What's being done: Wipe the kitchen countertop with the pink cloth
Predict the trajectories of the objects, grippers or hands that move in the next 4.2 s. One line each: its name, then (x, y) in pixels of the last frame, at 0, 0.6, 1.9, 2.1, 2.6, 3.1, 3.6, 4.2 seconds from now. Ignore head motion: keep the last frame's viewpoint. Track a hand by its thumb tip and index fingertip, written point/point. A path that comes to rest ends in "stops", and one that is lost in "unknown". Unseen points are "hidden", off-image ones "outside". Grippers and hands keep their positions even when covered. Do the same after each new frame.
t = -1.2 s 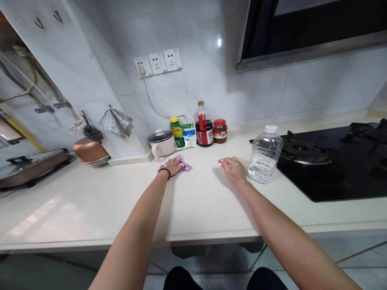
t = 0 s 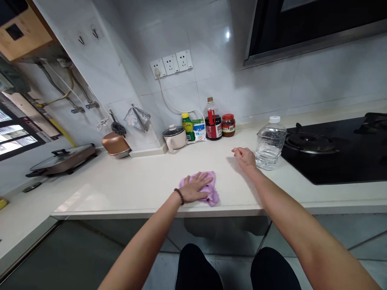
pink cloth: (204, 188) (149, 197) (150, 175) (138, 181) (159, 191) (229, 179) (162, 169) (124, 194)
left hand: (210, 198)/(213, 180) (155, 203)/(158, 186) (153, 178)/(155, 175) (139, 184)/(142, 179) (164, 195)/(165, 181) (238, 188)/(236, 171) (169, 170)/(166, 163) (132, 193)/(131, 185)

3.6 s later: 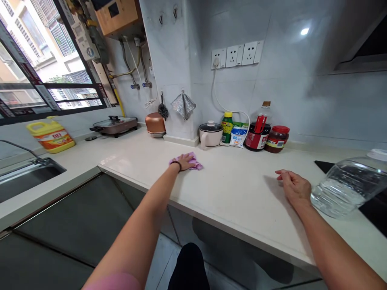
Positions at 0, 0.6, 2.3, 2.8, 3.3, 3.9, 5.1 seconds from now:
pink cloth: (190, 162) (153, 172) (173, 148) hidden hidden (210, 176) (251, 188)
left hand: (197, 165)/(195, 157) (160, 174)/(160, 166) (178, 149)/(175, 145) unknown

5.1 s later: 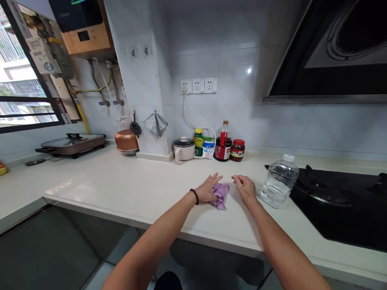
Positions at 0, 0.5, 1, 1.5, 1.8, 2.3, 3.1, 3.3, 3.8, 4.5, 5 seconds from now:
pink cloth: (220, 195) (209, 195) (214, 184) (218, 165) (225, 166) (236, 178) (279, 227) (300, 226) (283, 209) (283, 219) (271, 181)
left hand: (218, 200)/(222, 178) (192, 169)/(185, 158) (196, 170)/(189, 159) (203, 172)/(204, 165) (199, 169)/(201, 178) (198, 169)/(200, 177) (196, 172)/(198, 181) (196, 172)/(198, 181) (198, 172)/(199, 180) (201, 174)/(201, 182) (205, 175)/(203, 184)
right hand: (234, 176)/(231, 180) (212, 195)/(208, 183) (211, 190)/(209, 182) (212, 166)/(213, 163) (220, 167)/(222, 163) (231, 180)/(233, 175) (282, 235)/(275, 220) (302, 229)/(296, 220) (278, 201)/(278, 196) (274, 219)/(272, 206) (256, 177)/(257, 173)

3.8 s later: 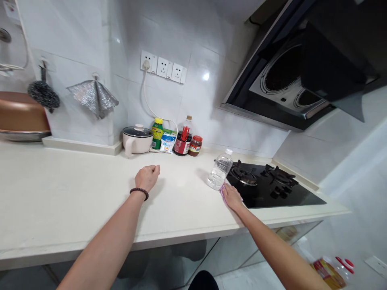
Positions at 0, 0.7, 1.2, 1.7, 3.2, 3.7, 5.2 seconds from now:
pink cloth: (226, 193) (226, 201) (218, 173) (218, 170) (266, 198) (233, 191) (219, 195)
left hand: (158, 167)/(158, 176) (163, 169)/(161, 179) (167, 171)/(163, 180) (167, 171)/(162, 181) (160, 166)/(161, 163) (158, 166)/(161, 166) (167, 170)/(160, 158)
right hand: (223, 188)/(223, 184) (221, 203)/(219, 193) (209, 170)/(209, 167) (204, 170)/(206, 166) (270, 193)/(264, 196) (227, 193)/(225, 187) (216, 200)/(213, 191)

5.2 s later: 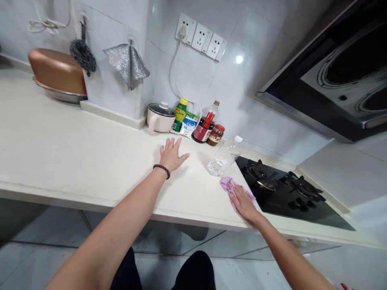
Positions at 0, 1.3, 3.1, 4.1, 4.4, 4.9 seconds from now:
pink cloth: (233, 191) (236, 186) (203, 172) (194, 148) (135, 162) (233, 174)
clear plastic water bottle: (224, 158) (224, 157) (104, 119) (133, 132) (114, 126) (98, 117)
left hand: (187, 154)/(180, 140) (228, 166)/(217, 152) (118, 129)/(89, 114) (120, 139)/(123, 122) (111, 134)/(101, 115) (116, 130)/(85, 116)
right hand: (229, 195)/(227, 185) (232, 186)/(229, 179) (197, 176)/(197, 168) (185, 148)/(188, 145) (129, 165)/(128, 155) (227, 176)/(226, 173)

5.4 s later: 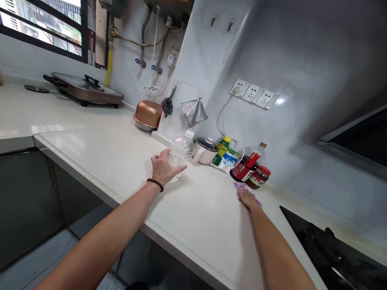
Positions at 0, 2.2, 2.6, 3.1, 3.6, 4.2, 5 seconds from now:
pink cloth: hidden (297, 266) outside (262, 218) (246, 196) (242, 265) (209, 174)

